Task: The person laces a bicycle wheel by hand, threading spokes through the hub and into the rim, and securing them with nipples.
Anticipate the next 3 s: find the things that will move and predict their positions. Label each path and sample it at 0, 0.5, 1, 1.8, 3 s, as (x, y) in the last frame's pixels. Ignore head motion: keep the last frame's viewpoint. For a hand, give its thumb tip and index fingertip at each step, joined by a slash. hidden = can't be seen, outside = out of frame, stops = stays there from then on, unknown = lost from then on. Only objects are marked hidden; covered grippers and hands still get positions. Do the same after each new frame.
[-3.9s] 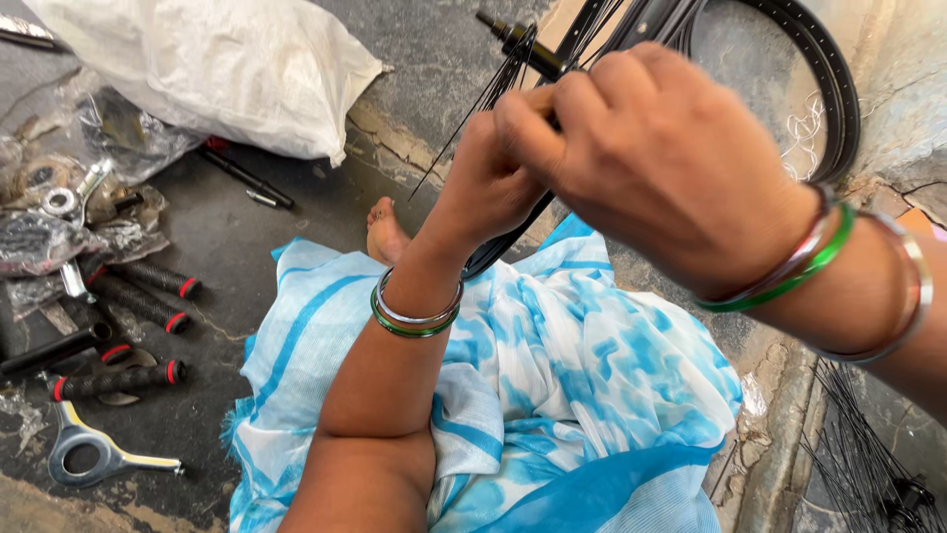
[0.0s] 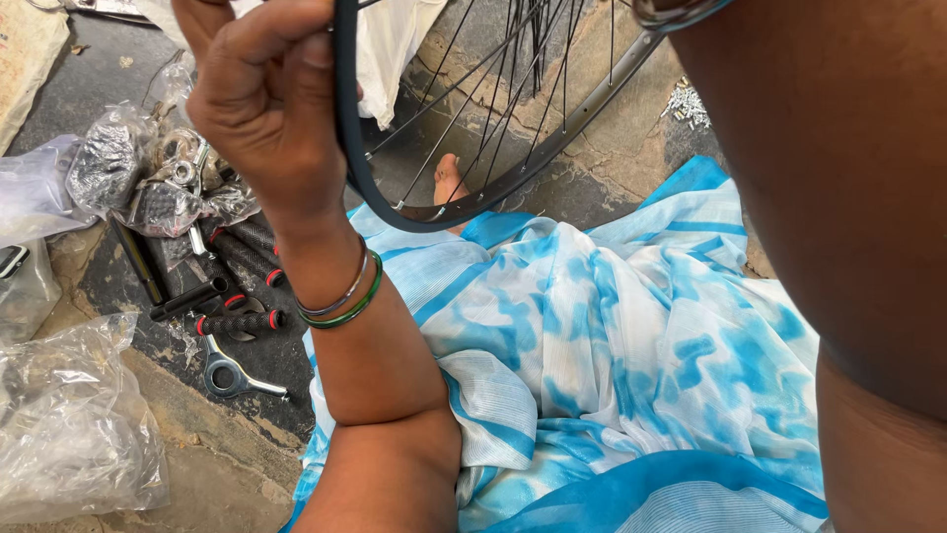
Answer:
black spoked bicycle wheel: (496, 67) (505, 78) (481, 59) outside outside
left hand: (328, 39)/(314, 13) (356, 37)/(338, 19) (391, 36)/(368, 11) (440, 53)/(426, 37) (444, 67)/(416, 29)

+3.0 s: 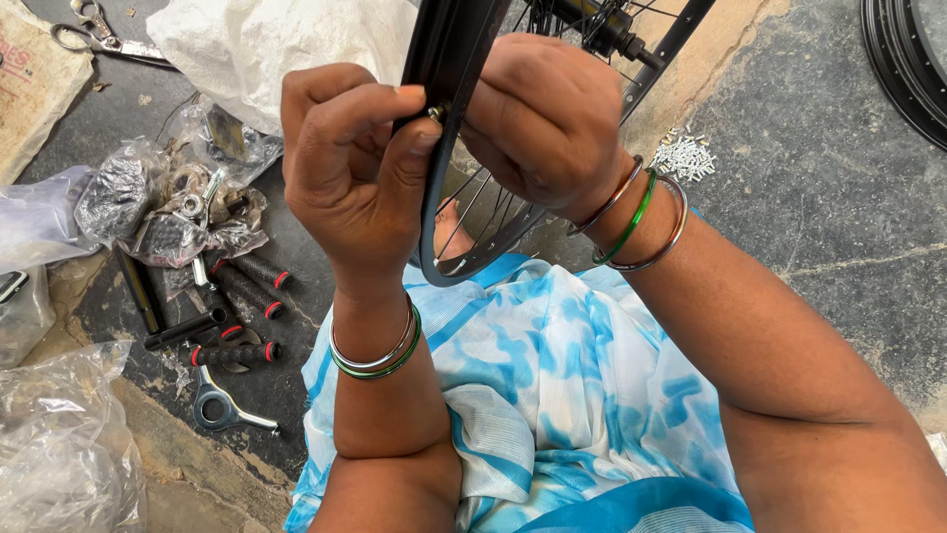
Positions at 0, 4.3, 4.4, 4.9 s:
black spoked bicycle wheel: (555, 22) (598, 64) (602, 66) (591, 62)
small silver spoke nipple: (434, 111) (416, 155) (395, 156) (331, 152)
left hand: (435, 125)/(409, 91) (464, 204)/(407, 106) (450, 191)/(383, 92) (380, 192)/(246, 79)

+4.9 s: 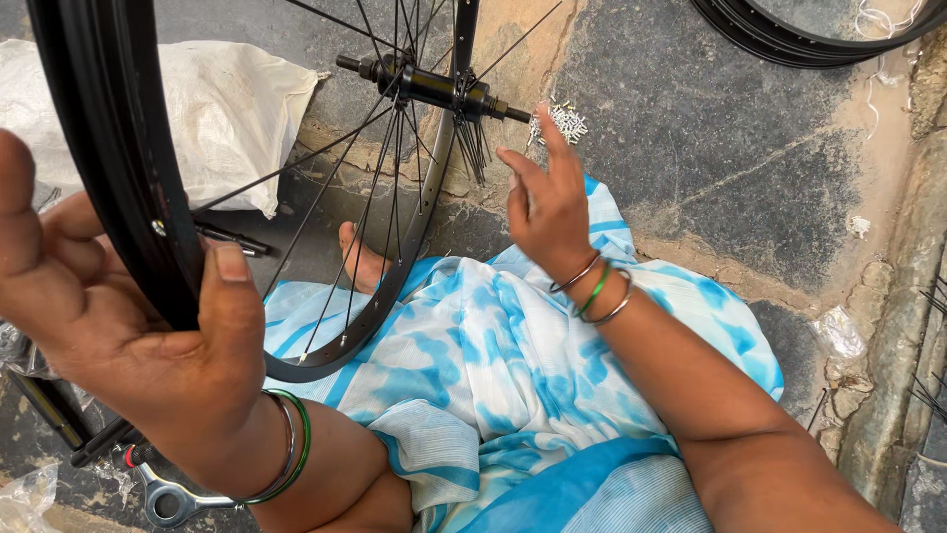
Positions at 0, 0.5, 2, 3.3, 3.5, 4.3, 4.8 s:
black spoked bicycle wheel: (400, 81) (376, 88) (408, 74) (407, 79) (405, 74) (361, 82) (378, 99)
small silver spoke nipple: (158, 227) (197, 210) (162, 196) (138, 200) (141, 196) (167, 183) (209, 204)
left hand: (228, 251)/(30, 178) (257, 241)/(72, 178) (284, 239)/(300, 213) (296, 250)/(279, 226) (299, 247)/(282, 222) (248, 199)/(104, 135) (282, 235)/(159, 146)
right hand: (519, 177)/(502, 150) (431, 182)/(440, 150) (408, 158)/(404, 152) (523, 80)/(499, 33) (475, 120)/outside (473, 80)/(457, 90) (469, 86)/(454, 116)

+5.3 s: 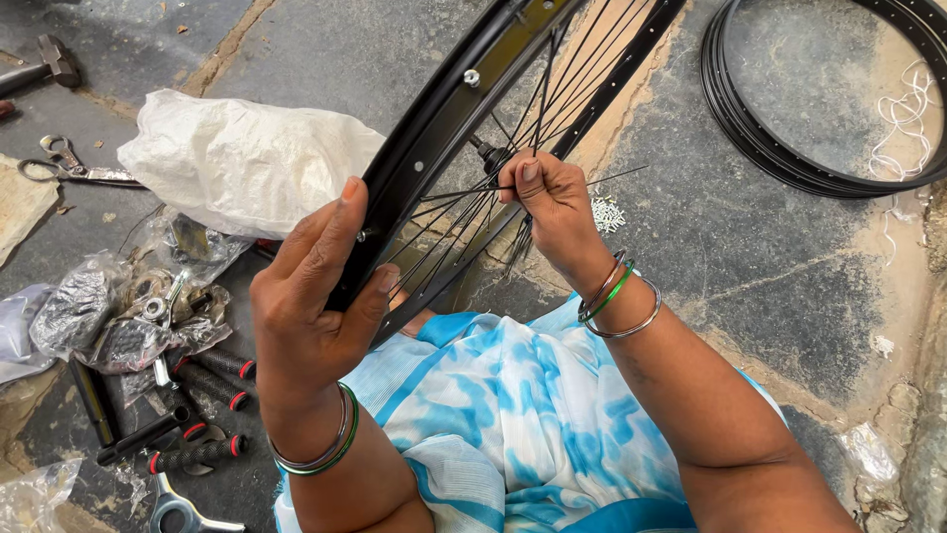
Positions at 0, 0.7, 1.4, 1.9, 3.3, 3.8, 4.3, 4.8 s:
black spoked bicycle wheel: (488, 160) (526, 170) (492, 179) (465, 181) (483, 170) (482, 168) (477, 160) (455, 160)
small silver spoke nipple: (363, 234) (360, 238) (351, 216) (370, 220) (375, 235) (369, 236) (372, 235) (350, 251)
left hand: (396, 264)/(356, 190) (393, 269)/(352, 196) (327, 251)/(318, 181) (333, 222)/(349, 192) (347, 236)/(351, 215) (341, 238)/(349, 212) (331, 240)/(343, 221) (315, 271)/(326, 250)
right hand: (525, 165)/(508, 196) (600, 116)/(568, 145) (550, 182)/(523, 208) (505, 202)/(487, 221) (555, 152)/(525, 179) (551, 154)/(520, 181) (546, 142)/(512, 170) (505, 133)/(476, 159)

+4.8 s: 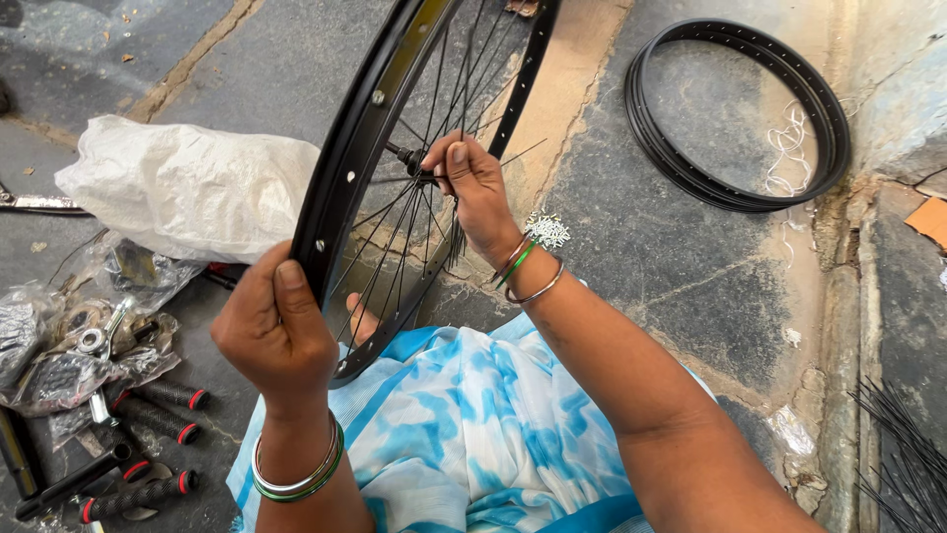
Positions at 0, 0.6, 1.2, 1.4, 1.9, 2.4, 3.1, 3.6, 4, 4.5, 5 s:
black spoked bicycle wheel: (414, 166) (428, 172) (422, 177) (420, 177) (423, 207) (432, 157) (422, 176) (416, 197) (387, 228) (390, 231) (418, 200)
small silver spoke nipple: (320, 246) (358, 319) (357, 355) hidden hidden hidden hidden (367, 404) (351, 412) (353, 413) (369, 395)
left hand: (286, 263)/(296, 246) (306, 276)/(312, 249) (394, 185)/(426, 178) (388, 200)/(418, 164) (380, 250)/(406, 206) (305, 274)/(312, 244) (385, 255)/(408, 212) (402, 269)/(423, 227) (387, 279)/(410, 227) (392, 278)/(417, 231) (412, 267)/(420, 253)
right hand: (457, 145)/(432, 169) (447, 183)/(428, 202) (446, 197)/(428, 212) (441, 199)/(426, 217) (614, 196)/(604, 190) (549, 244)/(553, 242) (562, 207)/(558, 194) (401, 263)/(365, 252) (376, 235)/(307, 209) (372, 250)/(323, 219) (358, 278)/(345, 261)

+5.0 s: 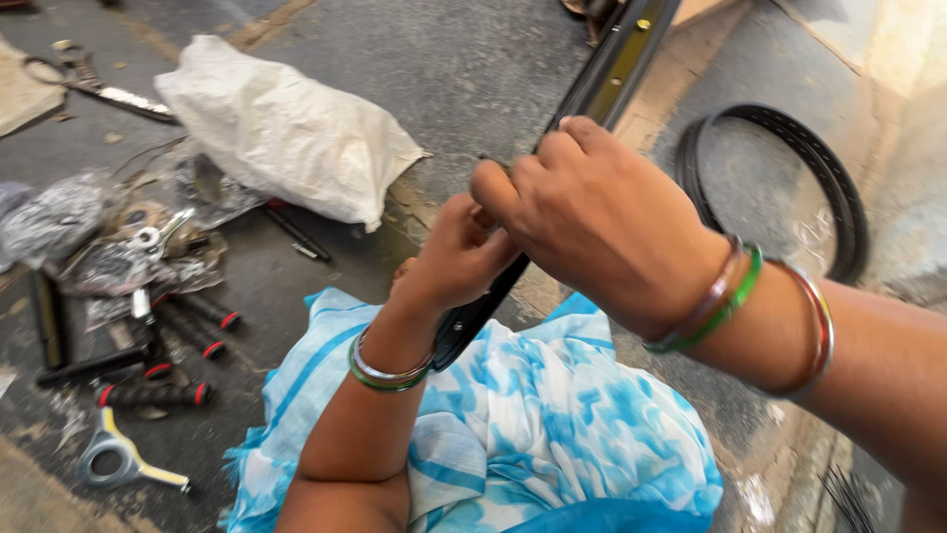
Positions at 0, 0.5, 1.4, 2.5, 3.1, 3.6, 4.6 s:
small silver spoke nipple: (457, 326) (463, 329) hidden hidden (497, 244) (512, 237) (513, 204)
small silver spoke nipple: hidden hidden hidden (552, 199) (533, 187) (552, 180) (552, 144)
left hand: (532, 225)/(536, 217) (536, 228)/(540, 220) (541, 194)/(525, 150) (537, 215)/(548, 180) (489, 264)/(484, 267) (480, 288)/(501, 276) (477, 261)/(501, 247)
right hand: (525, 206)/(525, 187) (545, 205)/(536, 179) (570, 185)/(554, 169) (541, 210)/(544, 197) (538, 188)/(541, 179) (549, 195)/(545, 158) (548, 165)/(548, 149)

